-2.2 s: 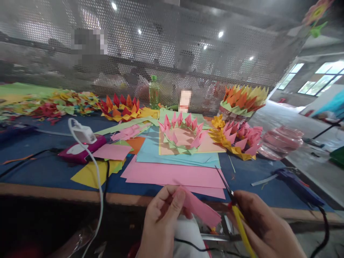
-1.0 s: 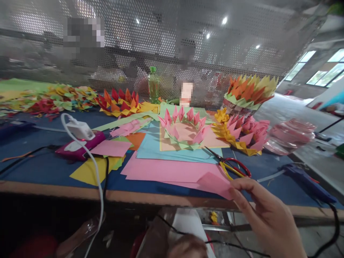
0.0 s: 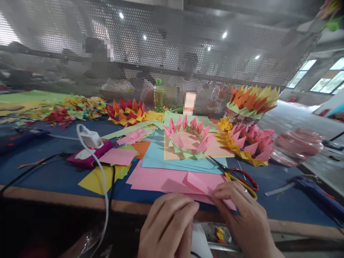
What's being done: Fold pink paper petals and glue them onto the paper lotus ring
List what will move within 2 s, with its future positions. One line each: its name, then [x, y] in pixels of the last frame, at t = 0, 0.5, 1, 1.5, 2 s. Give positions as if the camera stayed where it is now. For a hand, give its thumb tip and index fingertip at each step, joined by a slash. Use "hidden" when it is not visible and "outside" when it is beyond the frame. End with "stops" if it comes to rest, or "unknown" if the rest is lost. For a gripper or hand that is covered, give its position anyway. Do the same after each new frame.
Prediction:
small pink paper piece: [201, 184] [199, 187] [193, 179] [190, 179] [188, 179]
left hand: [184, 215]/[200, 205] [187, 199]/[192, 193] [189, 195]/[192, 184] [182, 190]/[187, 168] [182, 201]/[186, 186]
right hand: [215, 194]/[217, 203] [207, 190]/[203, 180] [207, 191]/[199, 184] [202, 187]/[192, 177] [206, 184]/[197, 181]

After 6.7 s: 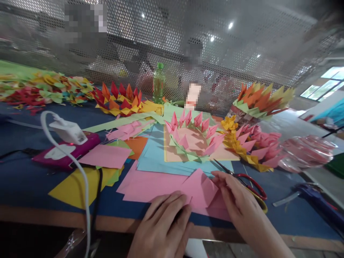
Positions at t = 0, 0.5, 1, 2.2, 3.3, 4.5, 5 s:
small pink paper piece: [197, 190] [200, 194] [199, 202] [197, 193] [197, 193] [200, 197] [202, 197]
left hand: [184, 222]/[193, 209] [186, 221]/[194, 208] [198, 236]/[201, 220] [186, 222]/[193, 205] [190, 229]/[195, 214] [184, 232]/[191, 217] [185, 227]/[192, 214]
right hand: [222, 187]/[213, 177] [219, 203]/[209, 197] [218, 219]/[208, 211] [202, 208]/[206, 218] [200, 208]/[206, 215] [225, 208]/[216, 202] [227, 198]/[215, 196]

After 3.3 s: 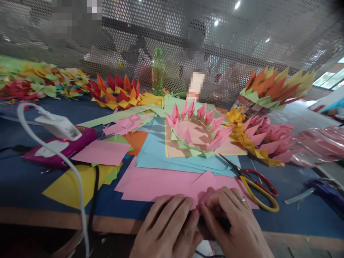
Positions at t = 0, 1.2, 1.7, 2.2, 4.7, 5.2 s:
small pink paper piece: [201, 190] [204, 195] [207, 195] [200, 200] [211, 187] [210, 187]
left hand: [193, 229]/[199, 213] [188, 234]/[195, 217] [189, 229]/[196, 215] [203, 235]/[214, 215] [204, 201]/[211, 209] [204, 201]/[210, 208]
right hand: [205, 205]/[211, 214] [232, 207]/[222, 200] [234, 196]/[221, 193] [225, 219]/[213, 213] unknown

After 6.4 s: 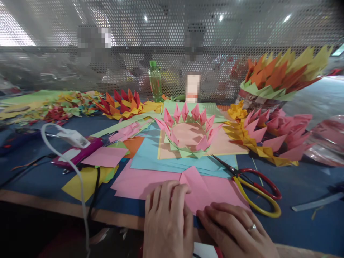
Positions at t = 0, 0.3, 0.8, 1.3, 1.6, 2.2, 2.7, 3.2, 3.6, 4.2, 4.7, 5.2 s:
left hand: [179, 204]/[190, 193] [172, 199]/[184, 182] [193, 229]/[199, 214] [196, 237]/[198, 214] [197, 236]/[199, 214] [196, 241]/[198, 217] [196, 247]/[197, 220] [196, 248]/[198, 223] [208, 232]/[204, 204] [193, 228]/[203, 215] [196, 227]/[202, 214] [201, 244]/[202, 218]
right hand: [218, 230]/[201, 215] [217, 228]/[201, 214] [220, 228]/[201, 216] [222, 229]/[206, 222] [234, 209]/[218, 193] [234, 196]/[214, 181] [220, 208]/[206, 212] [204, 206]/[208, 211] [207, 202]/[209, 210] [206, 201]/[208, 208] [209, 200]/[208, 201] [219, 192]/[207, 192]

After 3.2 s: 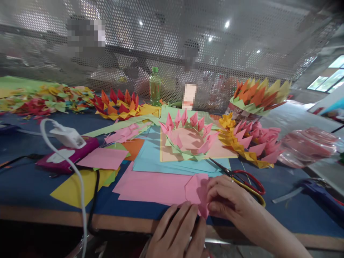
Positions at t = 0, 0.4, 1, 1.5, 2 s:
left hand: [204, 242]/[203, 220] [214, 225]/[209, 201] [199, 224]/[207, 212] [201, 223]/[205, 211] [208, 238]/[206, 215]
right hand: [208, 203]/[211, 208] [209, 200]/[212, 207] [209, 199]/[211, 206] [211, 198]/[211, 199] [219, 191]/[209, 191]

